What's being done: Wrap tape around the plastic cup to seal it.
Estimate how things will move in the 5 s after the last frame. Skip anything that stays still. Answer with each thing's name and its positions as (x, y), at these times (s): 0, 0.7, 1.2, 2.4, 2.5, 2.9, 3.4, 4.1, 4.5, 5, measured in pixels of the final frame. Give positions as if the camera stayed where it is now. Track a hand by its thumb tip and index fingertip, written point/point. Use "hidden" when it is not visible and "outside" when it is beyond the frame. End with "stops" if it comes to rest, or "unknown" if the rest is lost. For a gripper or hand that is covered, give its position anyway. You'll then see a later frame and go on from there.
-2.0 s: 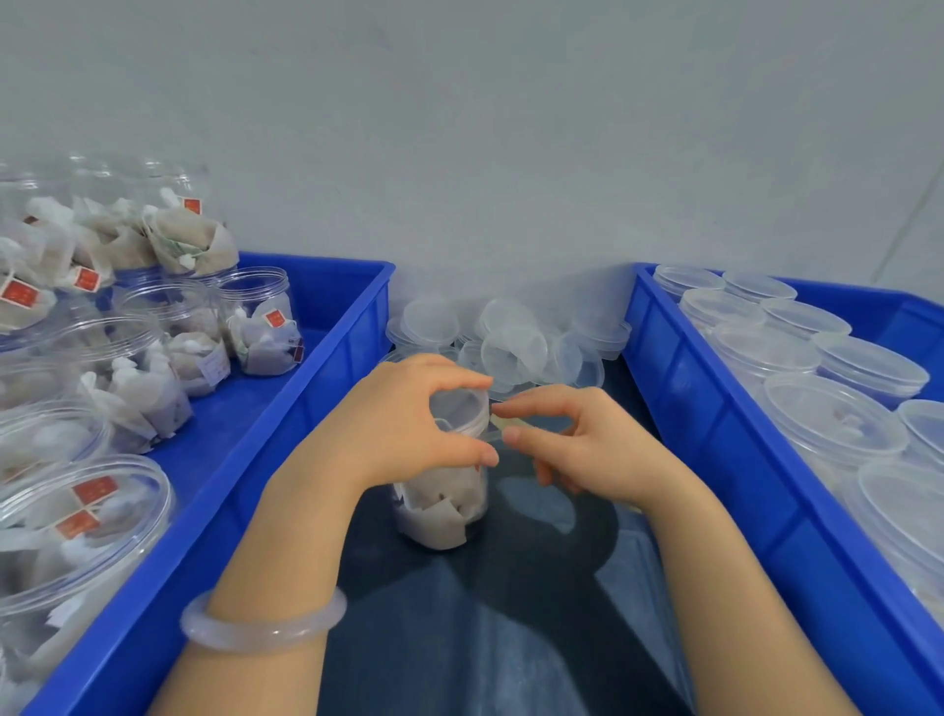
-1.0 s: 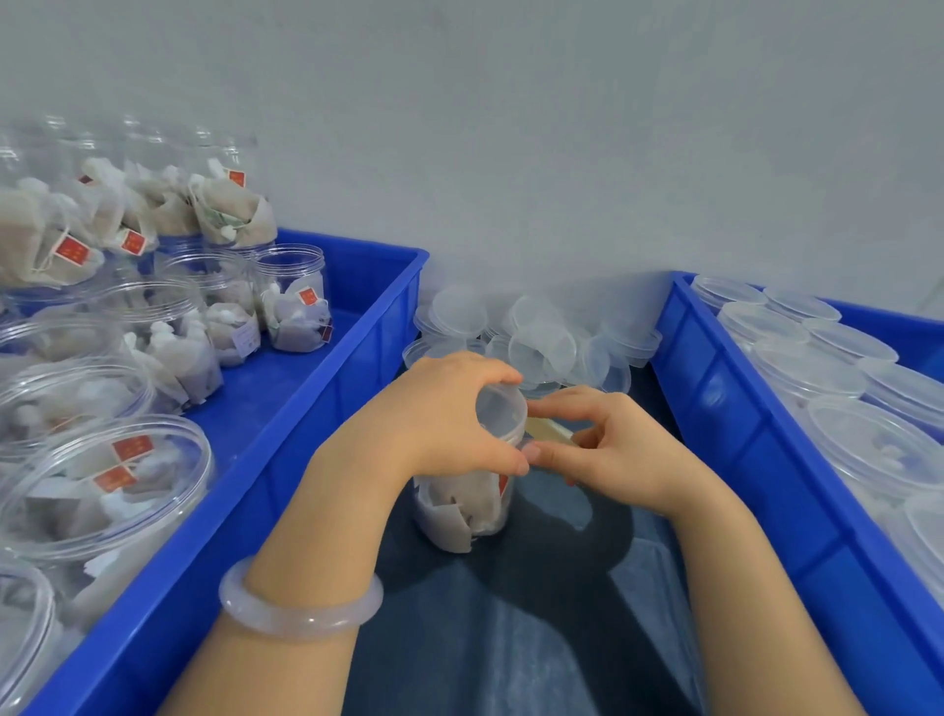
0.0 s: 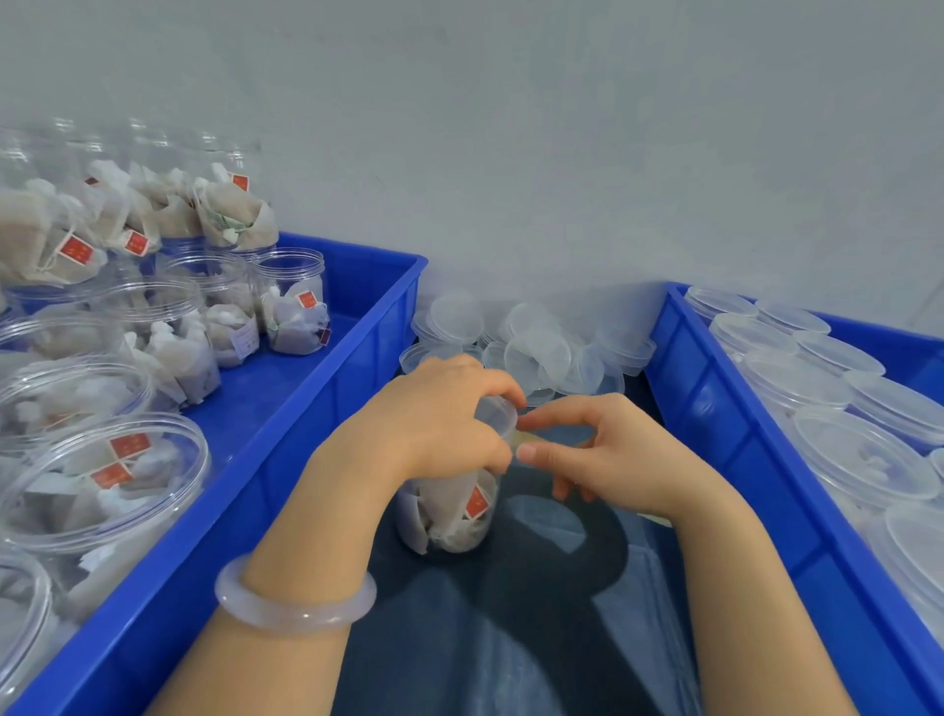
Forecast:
roll of yellowish clear tape: (578, 464) (554, 458) (559, 449) (557, 446) (559, 448) (561, 445) (572, 466) (567, 482) (562, 476) (569, 452)
left hand: (510, 459)/(539, 396) (526, 456)/(522, 382) (534, 474)/(534, 393) (550, 457)/(530, 377) (535, 450)/(528, 371) (512, 473)/(543, 389) (509, 473)/(544, 379) (532, 468)/(538, 407) (515, 464)/(531, 407) (524, 439)/(511, 386)
right hand: (510, 449)/(504, 424) (492, 448)/(488, 417) (498, 450)/(499, 398) (521, 436)/(503, 405) (520, 440)/(509, 407) (504, 452)/(508, 394) (512, 452)/(510, 408) (499, 471)/(499, 412) (488, 457)/(485, 407) (509, 443)/(516, 429)

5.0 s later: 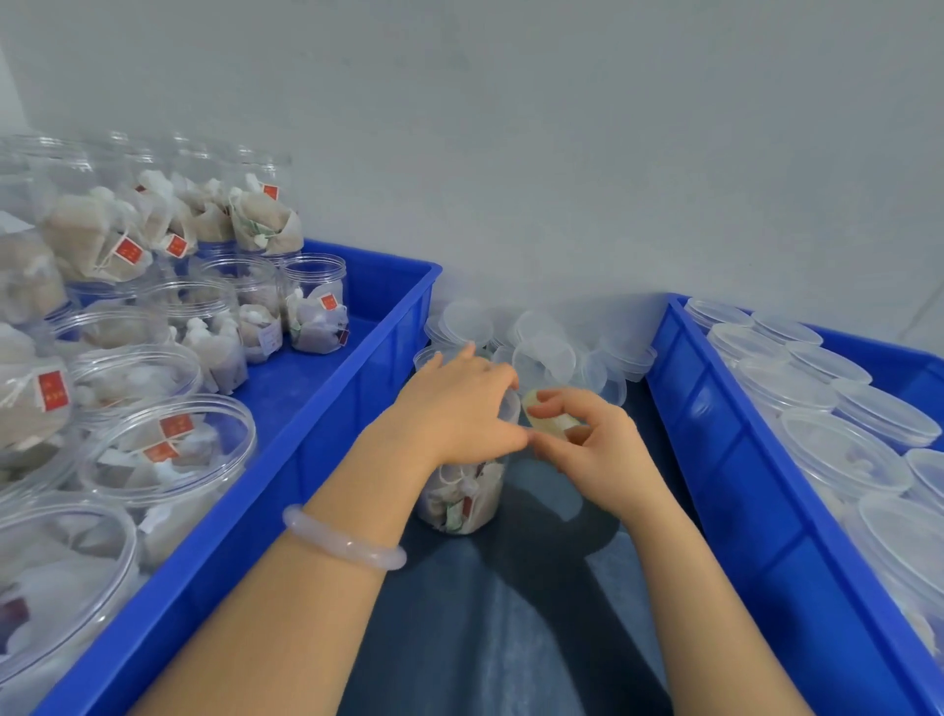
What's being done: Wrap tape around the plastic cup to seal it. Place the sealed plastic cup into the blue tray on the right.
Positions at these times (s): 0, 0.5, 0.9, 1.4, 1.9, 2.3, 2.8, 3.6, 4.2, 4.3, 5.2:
clear plastic cup of tea bags: (463, 471) (473, 471) (480, 479) (490, 498) (436, 399) (483, 443) (480, 436) (475, 451) (479, 452) (493, 455) outside
roll of yellowish clear tape: (575, 440) (616, 470) (607, 486) (610, 485) (597, 498) (589, 487) stops
left hand: (533, 429)/(522, 382) (529, 428)/(531, 411) (521, 432)/(523, 416) (534, 444)/(526, 417) (520, 398)/(514, 388) (564, 322)/(540, 349) (441, 334)/(460, 333) (453, 335)/(478, 348) (468, 356)/(492, 354) (488, 370)/(497, 357) outside
right hand: (520, 432)/(527, 419) (538, 446)/(542, 454) (541, 453)/(550, 462) (550, 464)/(559, 476) (547, 497)/(554, 511) (503, 481)/(496, 470) (528, 454)/(516, 425) (499, 330)/(480, 347) (523, 372)/(505, 360) (539, 381)/(520, 363) outside

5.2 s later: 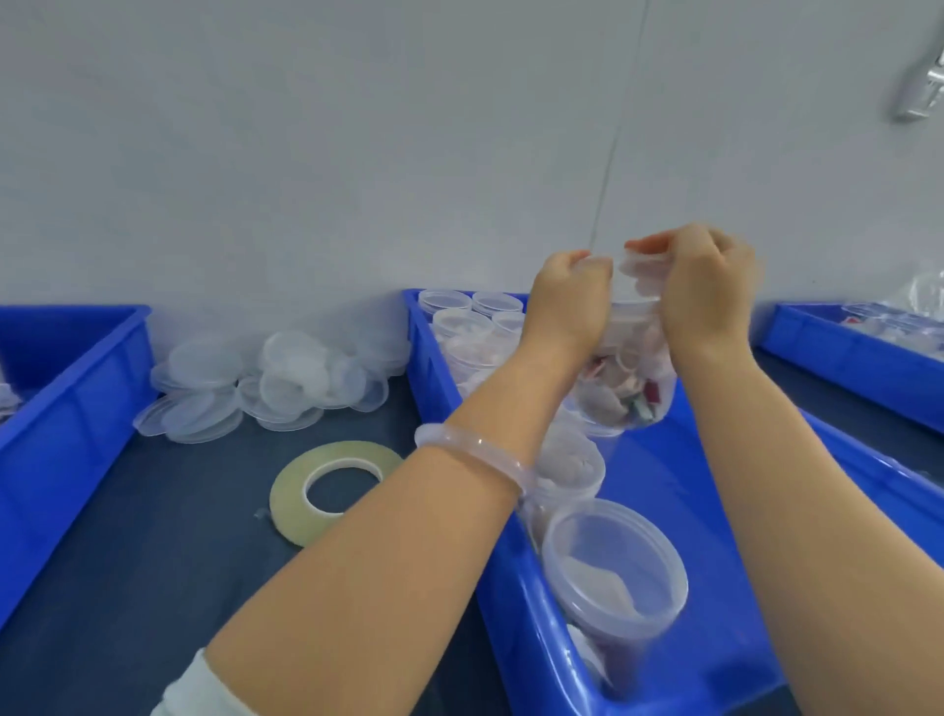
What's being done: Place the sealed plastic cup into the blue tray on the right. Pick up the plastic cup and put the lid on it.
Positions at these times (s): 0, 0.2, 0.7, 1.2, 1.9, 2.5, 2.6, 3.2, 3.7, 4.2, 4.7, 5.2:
clear plastic cup of tea bags: (627, 354) (675, 402) (648, 501) (658, 474) hidden hidden hidden hidden hidden hidden hidden hidden
clear plastic cup of tea bags: outside outside outside outside outside outside outside outside (201, 496) (187, 486) (178, 488) (181, 498)
round translucent plastic lid: hidden hidden hidden hidden hidden hidden hidden hidden hidden (291, 391) (276, 407) (235, 413)
left hand: (595, 265)/(597, 269) (658, 308)/(644, 308) (628, 430)/(620, 431) (456, 359)/(470, 343) (9, 424)/outside outside outside outside (132, 431)/(173, 416) (120, 449)/(170, 420) (115, 448)/(167, 418) (116, 448)/(162, 420)
right hand: (676, 249)/(631, 249) (737, 316)/(690, 303) (660, 440)/(629, 426) (478, 366)/(480, 343) outside outside outside (28, 286)/(39, 307) (258, 391)/(266, 434) (272, 430)/(294, 416) (257, 437)/(267, 432) (206, 379)/(199, 376)

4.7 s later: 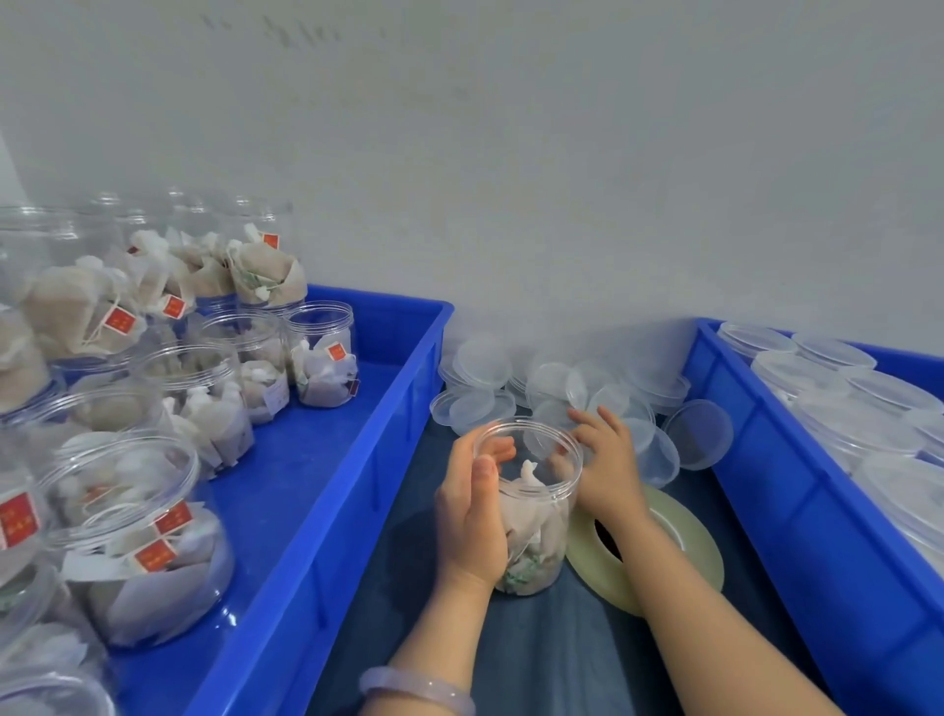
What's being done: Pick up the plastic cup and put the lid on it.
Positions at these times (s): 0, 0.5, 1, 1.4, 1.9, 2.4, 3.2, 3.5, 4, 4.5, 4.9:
clear plastic cup of tea bags: (527, 508) (529, 519) (521, 526) (523, 527) (520, 541) (519, 534) (510, 531) (527, 536) (537, 531) (525, 539) (497, 501)
round translucent plastic lid: (568, 428) (561, 434) (506, 437) (513, 446) (505, 453) (517, 463) (511, 457) (526, 469) (542, 476) (533, 478) (500, 444)
left hand: (484, 450)/(510, 426) (484, 450)/(507, 427) (481, 438)/(515, 436) (461, 444)/(500, 439) (461, 451)/(493, 471) (463, 441)/(511, 445) (485, 473)/(498, 490) (459, 455)/(529, 473) (466, 450)/(535, 460) (493, 488)/(491, 463) (431, 460)/(455, 461)
right hand: (543, 454)/(556, 452) (544, 393)/(534, 388) (459, 439)/(463, 417) (465, 457)/(455, 443) (464, 450)/(470, 441) (469, 494)/(451, 461) (442, 472)/(510, 434) (487, 532)/(526, 439) (520, 549)/(526, 461) (477, 488)/(521, 418) (592, 572)/(622, 538)

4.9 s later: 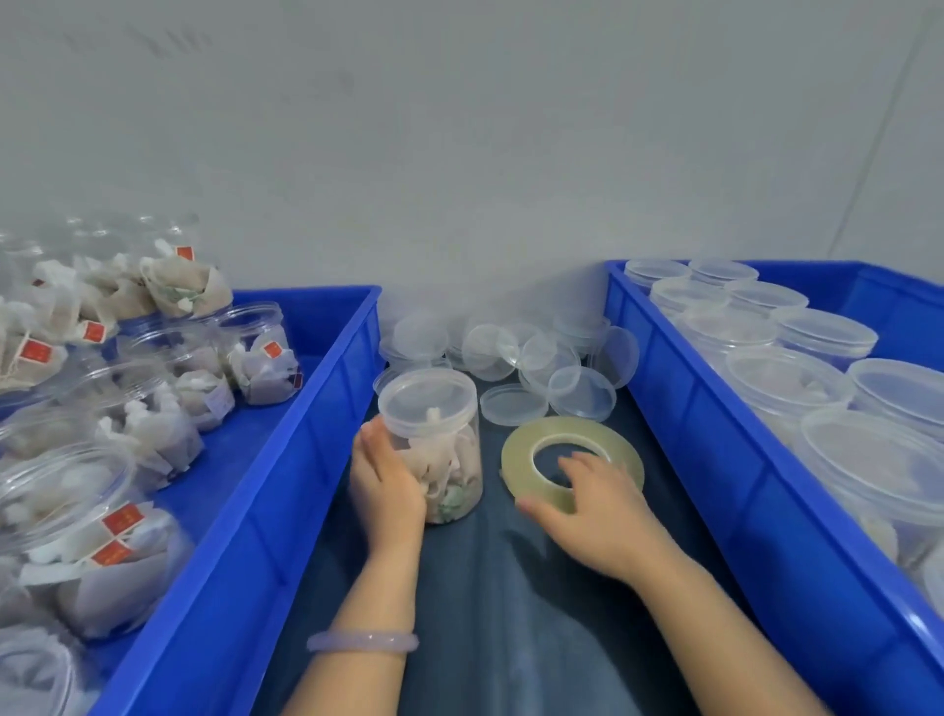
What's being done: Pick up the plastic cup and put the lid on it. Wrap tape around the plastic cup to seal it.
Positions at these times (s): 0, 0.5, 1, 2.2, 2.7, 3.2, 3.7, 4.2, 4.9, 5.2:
roll of yellowish clear tape: (572, 465) (544, 466) (542, 478) (536, 440) (512, 411) (513, 417) (530, 448) (524, 419) stops
clear plastic cup of tea bags: (435, 450) (427, 436) (427, 436) (427, 436) (433, 443) (433, 441) (430, 445) (423, 471) (452, 488) (448, 487)
round translucent plastic lid: (428, 399) (425, 393) (425, 393) (425, 393) (428, 395) (424, 394) (424, 398) (409, 407) (430, 414) (426, 413)
left hand: (362, 423)/(390, 422) (528, 488)/(500, 433) (486, 482)/(491, 477) (484, 443)/(473, 437) (488, 435)/(421, 388) (485, 428)/(418, 393) (463, 426)/(416, 396) (429, 429)/(395, 401) (440, 431)/(425, 416) (457, 417)/(423, 400)
right hand: (519, 490)/(550, 461) (533, 486)/(562, 498) (513, 517)/(549, 505) (503, 444)/(499, 457) (474, 421)/(472, 426) (462, 414)/(469, 424) (457, 418)/(478, 364) (467, 422)/(465, 391) (470, 415)/(464, 382) (451, 414)/(465, 377)

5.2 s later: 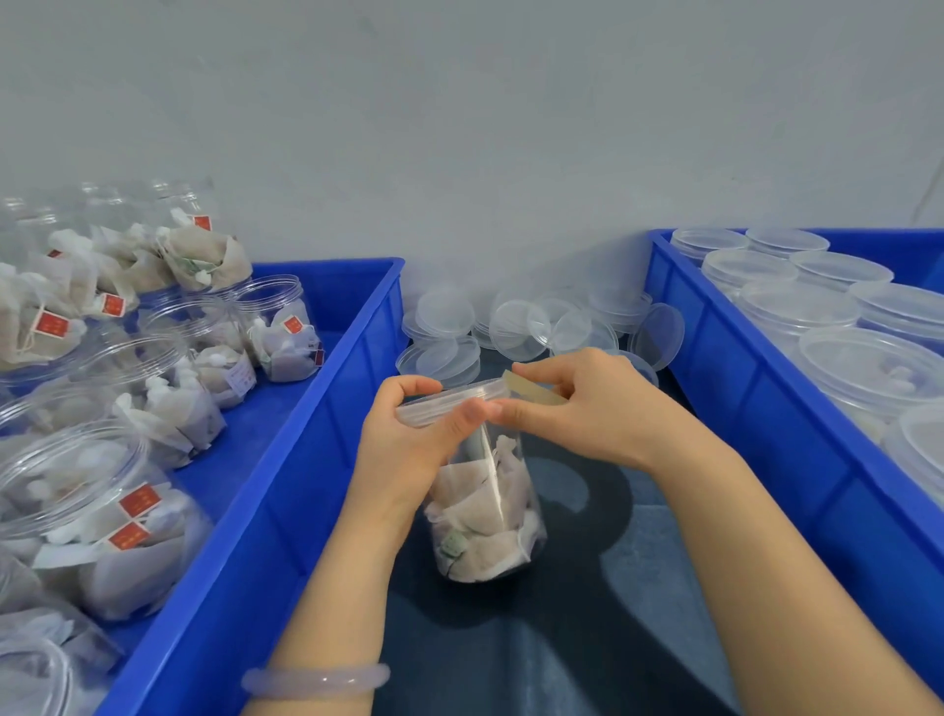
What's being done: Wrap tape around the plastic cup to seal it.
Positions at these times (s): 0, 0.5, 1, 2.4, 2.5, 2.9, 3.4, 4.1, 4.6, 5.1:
roll of yellowish clear tape: (572, 407) (609, 434) (586, 446) (584, 458) (604, 457) (623, 473) (599, 455) (606, 456) (589, 461) (600, 459)
clear plastic cup of tea bags: (476, 483) (479, 519) (472, 526) (460, 501) (467, 491) (461, 476) stops
round translucent plastic lid: (453, 400) (468, 427) (459, 428) (449, 415) (465, 404) (457, 399) (455, 403) (457, 408) (449, 403) (457, 403)
left hand: (488, 408)/(449, 386) (482, 442)/(468, 414) (459, 448)/(469, 390) (445, 426)/(436, 366) (471, 396)/(436, 359) (508, 412)/(439, 355) (505, 420)/(444, 369) (499, 451)/(444, 367) (483, 439)/(437, 372) (480, 432)/(437, 363)
right hand: (482, 405)/(495, 361) (530, 426)/(509, 391) (521, 445)/(484, 369) (486, 432)/(469, 388) (499, 420)/(488, 380) (507, 418)/(488, 388) (490, 411)/(471, 400) (502, 428)/(482, 402) (488, 420)/(462, 391) (506, 426)/(478, 392)

